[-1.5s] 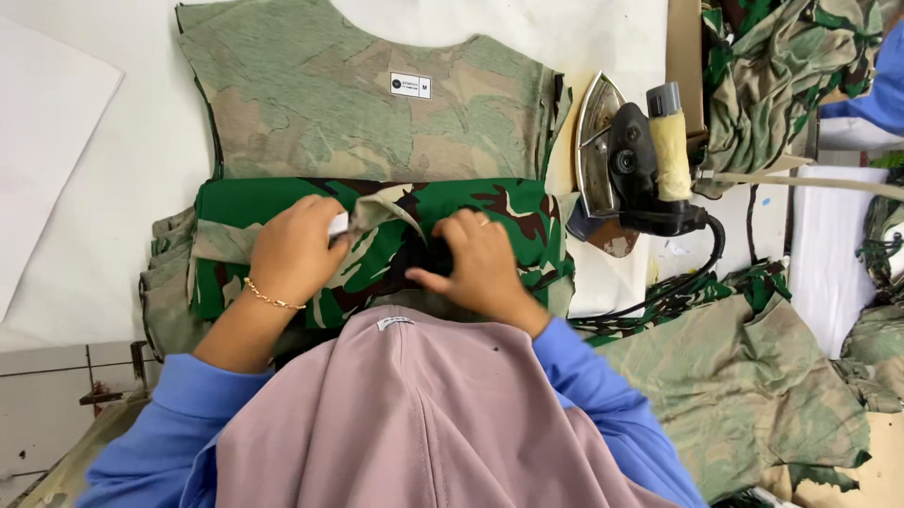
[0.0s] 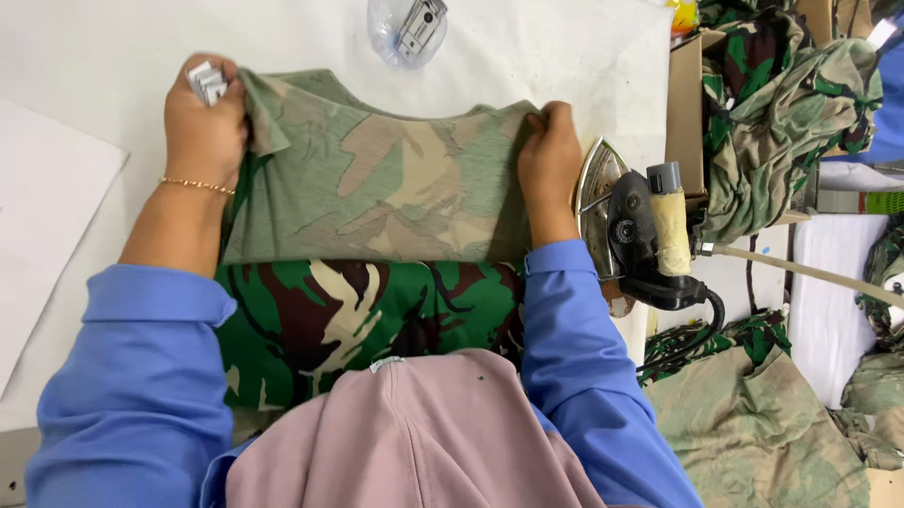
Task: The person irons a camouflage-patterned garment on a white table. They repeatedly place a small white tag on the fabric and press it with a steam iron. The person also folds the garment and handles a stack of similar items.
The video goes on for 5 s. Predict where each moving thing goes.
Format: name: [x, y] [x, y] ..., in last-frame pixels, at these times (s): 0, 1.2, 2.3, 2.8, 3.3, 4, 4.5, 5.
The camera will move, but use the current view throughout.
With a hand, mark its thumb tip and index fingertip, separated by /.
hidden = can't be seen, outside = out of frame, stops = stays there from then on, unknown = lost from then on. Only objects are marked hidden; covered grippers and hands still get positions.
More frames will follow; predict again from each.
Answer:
bunch of white tags: [208, 82] [267, 83] [354, 167] [337, 153] [352, 168] [373, 327] [381, 341] [383, 348]
left hand: [241, 82]/[232, 78] [308, 110]/[273, 95] [354, 184]/[347, 163] [319, 155]/[326, 142] [355, 180]/[361, 157] [374, 300]/[411, 290] [399, 328]/[420, 316] [393, 327]/[433, 322]
right hand: [541, 121]/[545, 115] [497, 138]/[509, 135] [427, 179]/[429, 129] [430, 188]/[435, 136] [476, 172]/[480, 149] [383, 326]/[382, 306] [396, 346]/[409, 351] [418, 340]/[418, 333]

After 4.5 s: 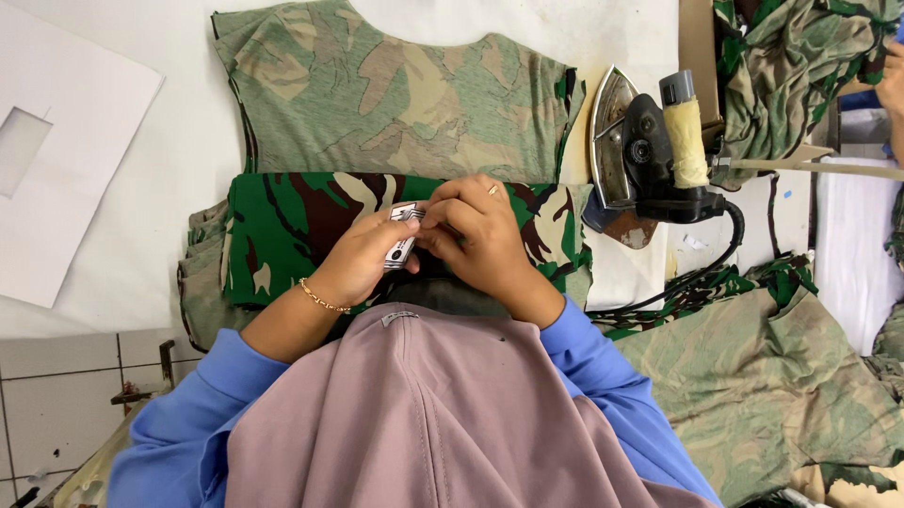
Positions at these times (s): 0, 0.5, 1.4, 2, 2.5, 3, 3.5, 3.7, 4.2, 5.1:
steam iron: [650, 150] [650, 150] [650, 150] [650, 150] [650, 150] [641, 149] [454, 93] [431, 68] [631, 131] [648, 152]
bunch of white tags: [401, 234] [403, 232] [351, 94] [394, 72] [393, 72] [177, 112] [170, 187] [232, 177] [196, 222] [432, 255]
white size tag: hidden [411, 231] [449, 120] [423, 88] [422, 88] [426, 81] stops
left hand: [418, 218]/[438, 213] [412, 207]/[450, 212] [394, 122]/[373, 109] [408, 91]/[403, 62] [406, 91]/[404, 58] [218, 109]/[206, 88] [209, 175]/[198, 161] [265, 169]/[262, 152] [219, 216]/[220, 213] [457, 276]/[443, 245]
right hand: [416, 220]/[428, 222] [437, 207]/[437, 198] [465, 109]/[468, 100] [435, 91]/[438, 64] [432, 93]/[438, 62] [662, 91]/[670, 86] [429, 54]/[458, 36] outside [620, 59]/[646, 69] [499, 220]/[500, 235]

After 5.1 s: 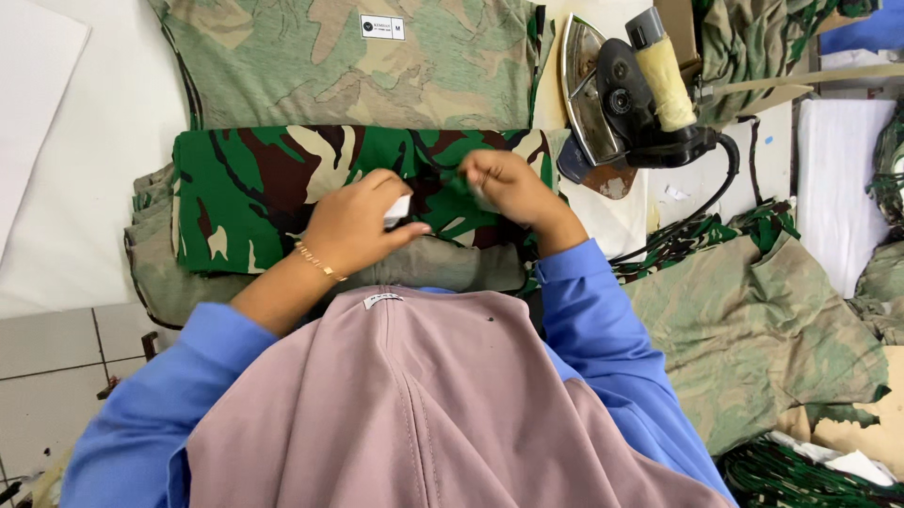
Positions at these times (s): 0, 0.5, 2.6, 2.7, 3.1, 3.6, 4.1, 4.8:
bunch of white tags: [397, 209] [441, 170] [418, 147] [418, 147] [417, 147] [382, 182] [359, 213] [366, 196]
camouflage fabric piece: [364, 183] [359, 194] [641, 263] [648, 266] [659, 272] [699, 228] stops
camouflage shirt panel: hidden hidden [437, 192] [437, 192] [437, 192] [388, 192] [361, 185] [375, 186]
left hand: [425, 229]/[409, 198] [468, 193]/[453, 161] [449, 153]/[422, 126] [447, 153]/[421, 126] [447, 154]/[421, 126] [411, 196]/[395, 163] [360, 228]/[355, 217] [354, 202]/[351, 197]
right hand: [467, 170]/[469, 185] [481, 148]/[475, 149] [691, 261]/[691, 243] [588, 291]/[604, 254] [706, 325]/[702, 310] [460, 231]/[468, 216] [425, 214]/[435, 209] [428, 212]/[427, 182]

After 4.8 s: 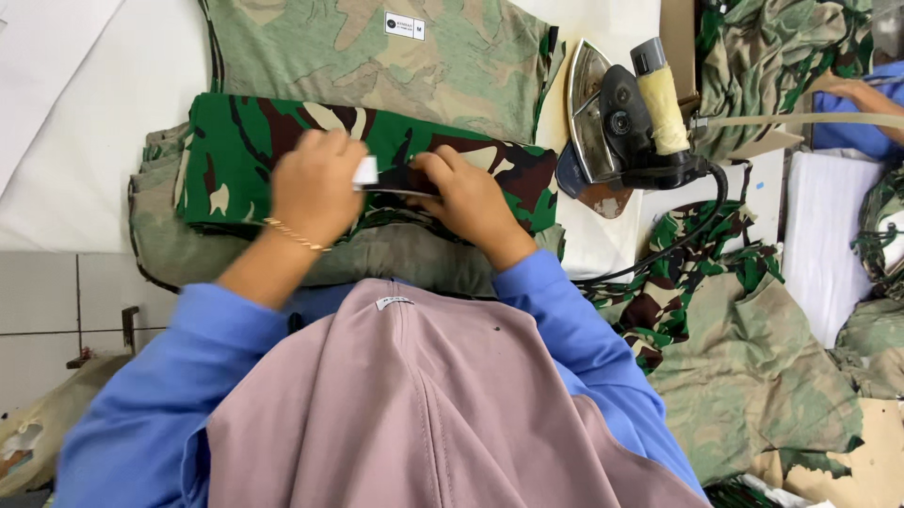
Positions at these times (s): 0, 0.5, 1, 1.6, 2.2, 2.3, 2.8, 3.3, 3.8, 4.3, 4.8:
bunch of white tags: [364, 172] outside outside outside outside outside outside [294, 3] outside outside [409, 36]
camouflage shirt panel: [374, 167] [400, 60] [385, 54] [394, 63] [394, 67] [394, 69] [399, 59] [384, 58] [365, 54] [384, 58] [388, 51]
left hand: [352, 176]/[349, 170] outside outside outside [375, 5]/outside [371, 3]/outside outside [289, 11]/outside outside outside [395, 45]/[420, 10]
right hand: [422, 197]/[424, 167] [545, 54]/[536, 40] outside outside [422, 11]/outside [417, 10]/outside outside [376, 51]/outside [376, 50]/outside [471, 65]/[509, 45] [484, 24]/[485, 6]

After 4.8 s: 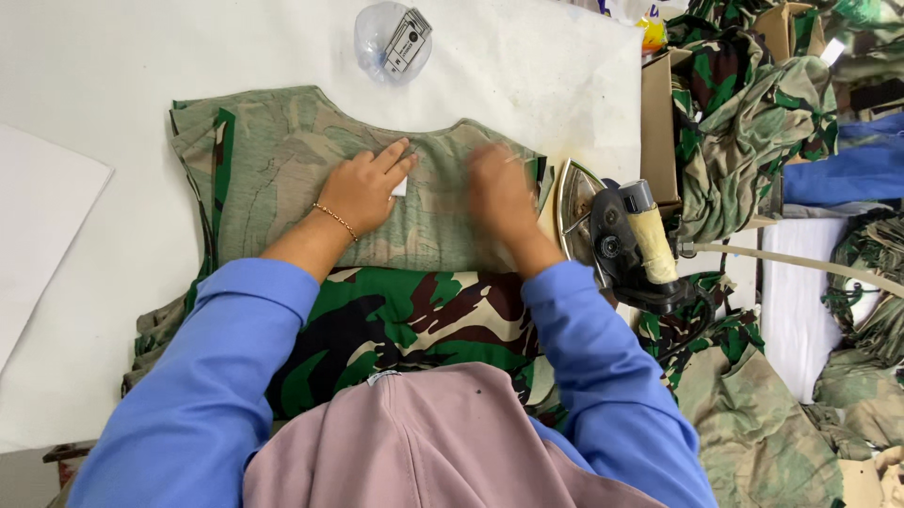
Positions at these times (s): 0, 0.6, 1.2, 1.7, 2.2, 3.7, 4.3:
bunch of white tags: [400, 185] [393, 211] [341, 222] [377, 375] [385, 361] [363, 164] [365, 166]
white size tag: hidden hidden hidden hidden [390, 369] [390, 164] [389, 164]
left hand: [387, 194]/[410, 161] [373, 204]/[390, 191] [350, 198]/[378, 191] [366, 344]/[411, 330] [377, 327]/[412, 326] [375, 183]/[364, 157] [372, 179]/[366, 153]
right hand: [476, 177]/[476, 163] [430, 217]/[426, 169] [435, 208]/[429, 184] [381, 387]/[377, 362] [389, 400]/[394, 389] [401, 175]/[403, 150] [402, 177]/[402, 150]

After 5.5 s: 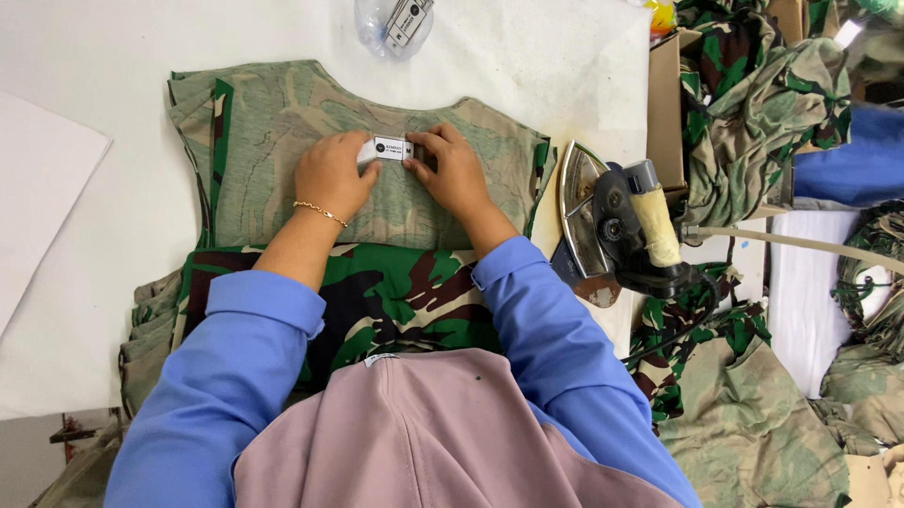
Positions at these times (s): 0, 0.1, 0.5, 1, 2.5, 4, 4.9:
steam iron: [619, 223] [619, 223] [615, 217] [449, 165] [620, 220] stops
bunch of white tags: [367, 151] [359, 149] [300, 265] [307, 273] [388, 331] [219, 215] [229, 302]
camouflage shirt panel: [379, 301] [379, 301] [379, 301] [379, 301] [362, 286] [381, 219] [378, 295]
left hand: [375, 165]/[367, 140] [367, 167]/[358, 140] [294, 268]/[301, 239] [300, 271]/[303, 246] [404, 344]/[392, 320] [237, 226]/[254, 207] [242, 338]/[216, 311]
right hand: [407, 165]/[409, 138] [417, 160]/[421, 132] [620, 189]/[645, 193] [434, 144]/[462, 117] [437, 320]/[443, 320] [506, 225]/[515, 216] [518, 343]/[532, 309]

